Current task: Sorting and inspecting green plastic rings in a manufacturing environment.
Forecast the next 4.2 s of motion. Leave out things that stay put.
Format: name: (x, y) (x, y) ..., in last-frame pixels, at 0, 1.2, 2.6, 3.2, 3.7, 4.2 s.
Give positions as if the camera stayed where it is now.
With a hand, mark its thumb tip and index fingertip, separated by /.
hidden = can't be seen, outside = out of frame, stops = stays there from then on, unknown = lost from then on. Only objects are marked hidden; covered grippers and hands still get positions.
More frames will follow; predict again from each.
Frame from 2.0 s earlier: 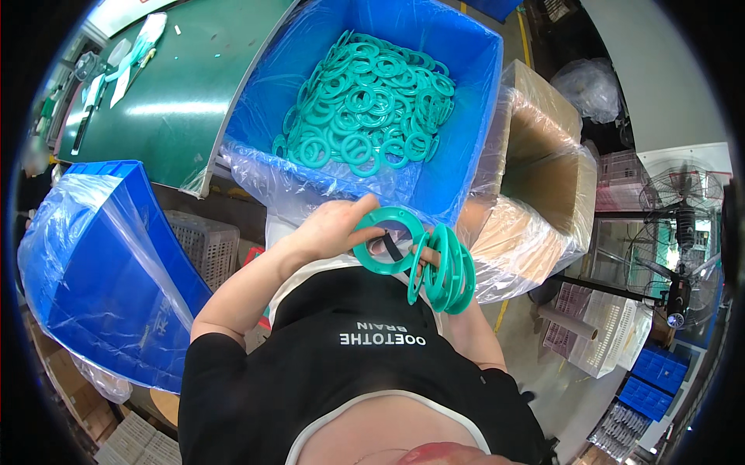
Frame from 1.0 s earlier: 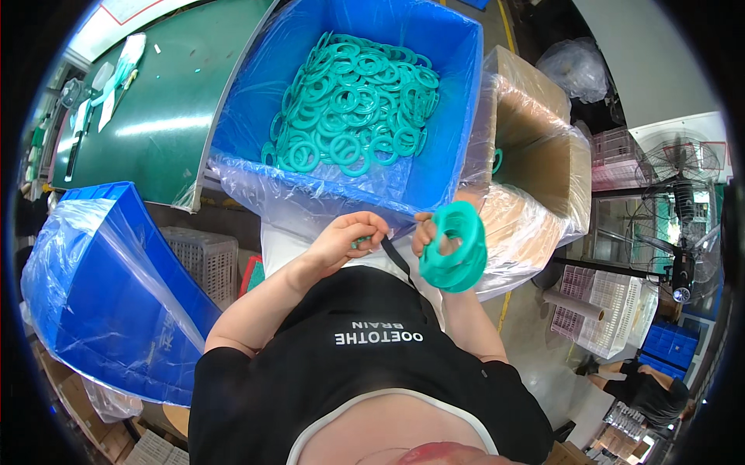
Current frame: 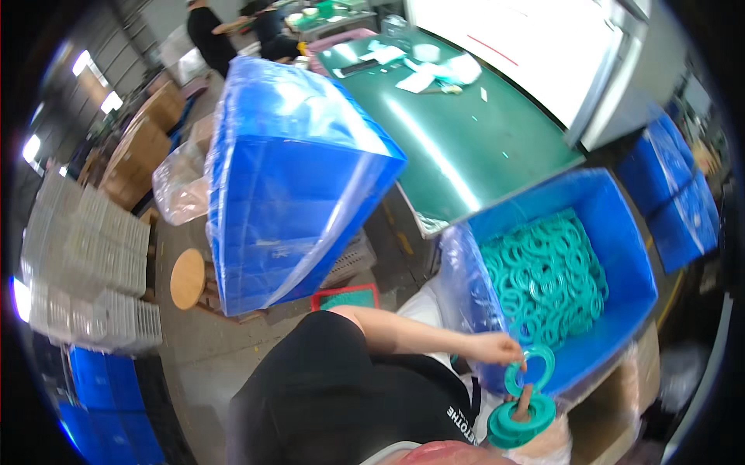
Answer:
bunch of green plastic rings: (520, 421) (522, 431) (480, 421) (549, 441) (509, 416) (509, 422)
green plastic ring: (530, 371) (580, 425) hidden hidden hidden hidden
green plastic ring: hidden hidden (518, 374) (598, 420) hidden hidden
green plastic ring: hidden hidden hidden hidden (504, 394) (515, 382)
left hand: (521, 363)/(519, 371) (496, 368)/(497, 374) (505, 365)/(498, 369) (507, 368)/(502, 375) (513, 366)/(514, 373) (511, 371)/(508, 363)
right hand: (530, 387)/(525, 390) (538, 410)/(541, 401) (502, 388)/(502, 388) (560, 415)/(560, 411) (517, 386)/(510, 391) (519, 392)/(499, 385)

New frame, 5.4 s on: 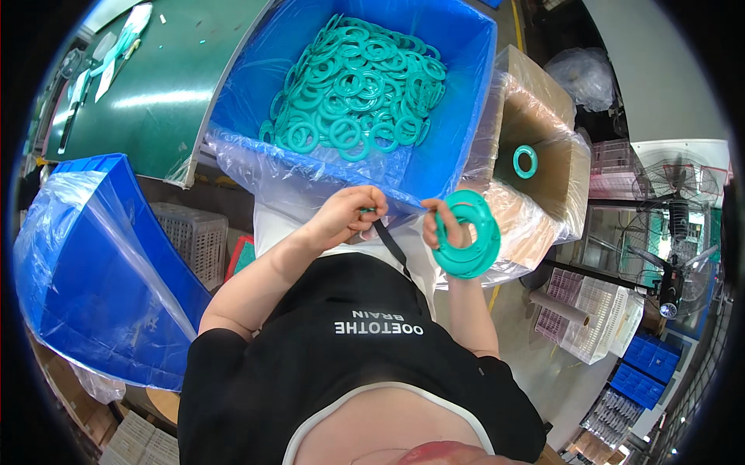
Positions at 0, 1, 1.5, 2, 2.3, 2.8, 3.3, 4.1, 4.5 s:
bunch of green plastic rings: (467, 235) (433, 241) (451, 260) (431, 274) (505, 238) (430, 236) (426, 251) (431, 264) (502, 234)
green plastic ring: hidden (424, 223) (395, 228) (388, 215) (520, 164) hidden hidden hidden hidden
green plastic ring: hidden hidden hidden hidden hidden hidden (396, 233) (396, 209) (515, 167)
left hand: (375, 200)/(382, 204) (396, 222)/(399, 244) (379, 201)/(378, 228) (369, 185)/(359, 191) (358, 175)/(365, 178) (400, 215)/(408, 230) (390, 200)/(395, 225) (376, 199)/(378, 208) (365, 171)/(372, 180)
right hand: (443, 203)/(424, 206) (435, 200)/(444, 205) (422, 225)/(413, 233) (409, 227)/(404, 238) (499, 196)/(482, 193) (416, 205)/(423, 209) (415, 213)/(418, 193) (417, 216)/(411, 224) (490, 191)/(476, 185)

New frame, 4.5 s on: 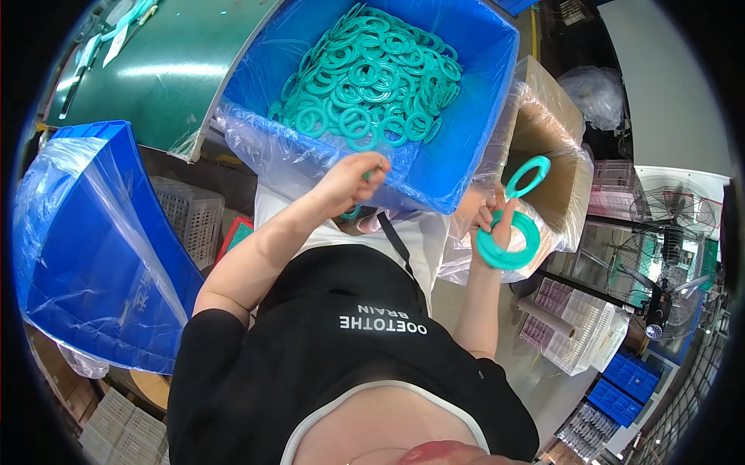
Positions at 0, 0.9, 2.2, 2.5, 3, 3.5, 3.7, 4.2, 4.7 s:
bunch of green plastic rings: (508, 241) (440, 244) (435, 269) (495, 235) (432, 204) (425, 190) (425, 190) (378, 169) (549, 184)
green plastic ring: hidden hidden (411, 199) (518, 173) hidden hidden hidden hidden hidden
left hand: (380, 163)/(386, 173) (396, 193)/(395, 185) (378, 163)/(374, 173) (383, 182)/(386, 187) (423, 219)/(424, 221) (403, 195)/(416, 203) (400, 186)/(408, 199) (311, 149)/(328, 156) (207, 264)/(218, 267)
right hand: (500, 197)/(488, 189) (414, 213)/(396, 233) (416, 221)/(406, 226) (487, 191)/(476, 187) (432, 179)/(430, 186) (450, 195)/(431, 211) (442, 200)/(425, 214) (391, 183)/(377, 198) (537, 209)/(546, 208)

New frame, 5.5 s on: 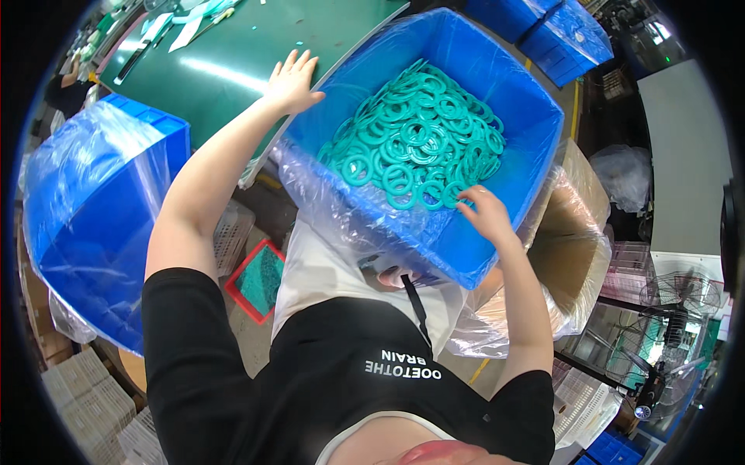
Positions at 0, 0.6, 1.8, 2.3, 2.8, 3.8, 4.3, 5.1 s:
bunch of green plastic rings: hidden (437, 140) (424, 138) (458, 135) (422, 278) (438, 322) (517, 298) (459, 323)
green plastic ring: hidden hidden hidden hidden hidden (409, 275) (570, 266) hidden
left hand: (314, 93)/(316, 57) (315, 86)/(331, 49) (318, 83)/(334, 47) (323, 79)/(335, 47) (404, 261)/(413, 257) (397, 255)/(387, 256) (406, 256)/(413, 263) (416, 254)/(420, 269)
right hand: (461, 207)/(462, 198) (428, 143)/(460, 147) (421, 136)/(429, 140) (462, 129)/(455, 123) (428, 277)/(437, 251) (427, 295)/(431, 297) (522, 279)/(516, 272) (454, 284)/(444, 283)

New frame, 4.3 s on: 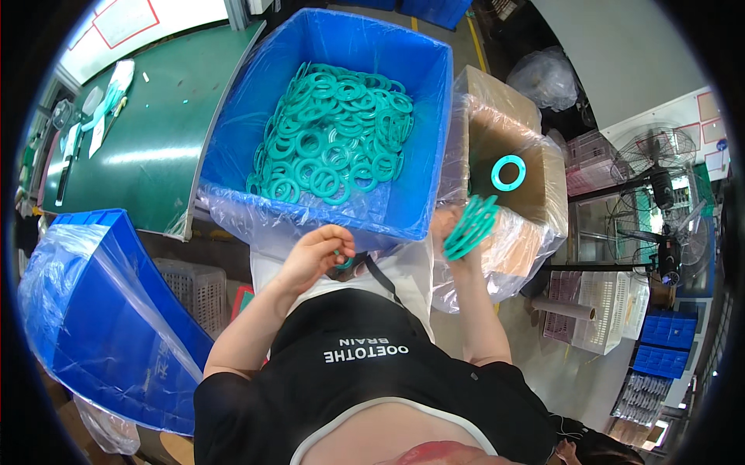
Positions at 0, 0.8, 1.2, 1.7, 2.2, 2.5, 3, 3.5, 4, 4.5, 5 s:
bunch of green plastic rings: (470, 228) (420, 274) (408, 287) (447, 261) (419, 254) (430, 259) (413, 281) (481, 240) (408, 258) (417, 275) (471, 235)
pair of green plastic rings: hidden (374, 243) (368, 241) (424, 202) hidden hidden hidden hidden hidden hidden hidden
green plastic ring: hidden hidden hidden hidden hidden (375, 243) (363, 243) (458, 180) hidden hidden hidden
green plastic ring: hidden hidden hidden hidden hidden hidden hidden hidden (378, 245) (369, 237) (503, 167)
left hand: (339, 236)/(348, 239) (343, 229)/(355, 241) (338, 233)/(346, 236) (321, 207)/(330, 217) (371, 237)/(380, 233) (348, 232)/(346, 237) (346, 233)/(344, 236) (311, 195)/(314, 213) (367, 237)/(377, 241) (347, 229)/(346, 236) (351, 231)/(361, 229)
right hand: (466, 208)/(457, 204) (395, 240)/(388, 244) (389, 247)/(383, 249) (440, 219)/(431, 227) (400, 251)/(384, 262) (404, 229)/(378, 239) (381, 246)/(379, 253) (463, 206)/(448, 200) (384, 229)/(385, 229) (387, 240)/(386, 251) (456, 199)/(446, 200)

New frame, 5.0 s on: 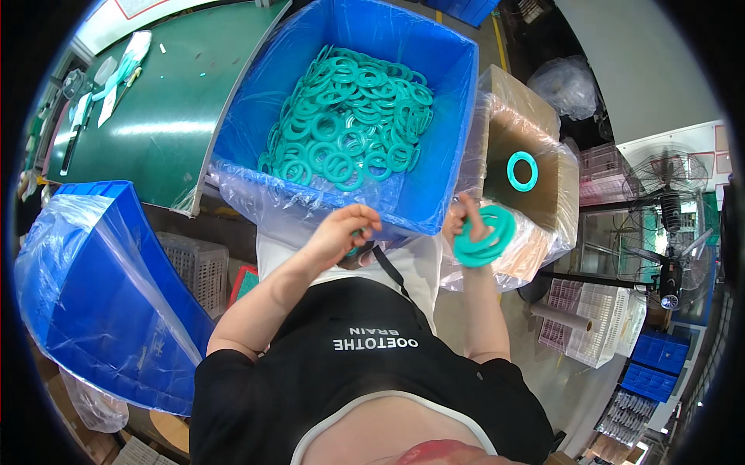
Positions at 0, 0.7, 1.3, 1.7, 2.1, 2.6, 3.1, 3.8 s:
bunch of green plastic rings: (484, 235) (422, 240) (423, 268) (454, 242) (420, 251) (429, 257) (415, 270) (421, 235)
green plastic ring: hidden hidden (385, 217) (520, 187) hidden hidden hidden hidden
green plastic ring: hidden hidden hidden hidden (398, 238) (396, 218) (394, 216) hidden
left hand: (365, 220)/(376, 219) (402, 252)/(403, 244) (354, 200)/(350, 201) (379, 224)/(387, 225) (384, 224)/(391, 235) (386, 239)/(397, 233) (377, 228)/(382, 229) (401, 239)/(408, 233)
right hand: (473, 198)/(463, 198) (409, 201)/(401, 211) (402, 227)/(394, 242) (442, 207)/(441, 205) (403, 220)/(407, 217) (424, 209)/(411, 226) (410, 221)/(404, 232) (420, 205)/(421, 207)

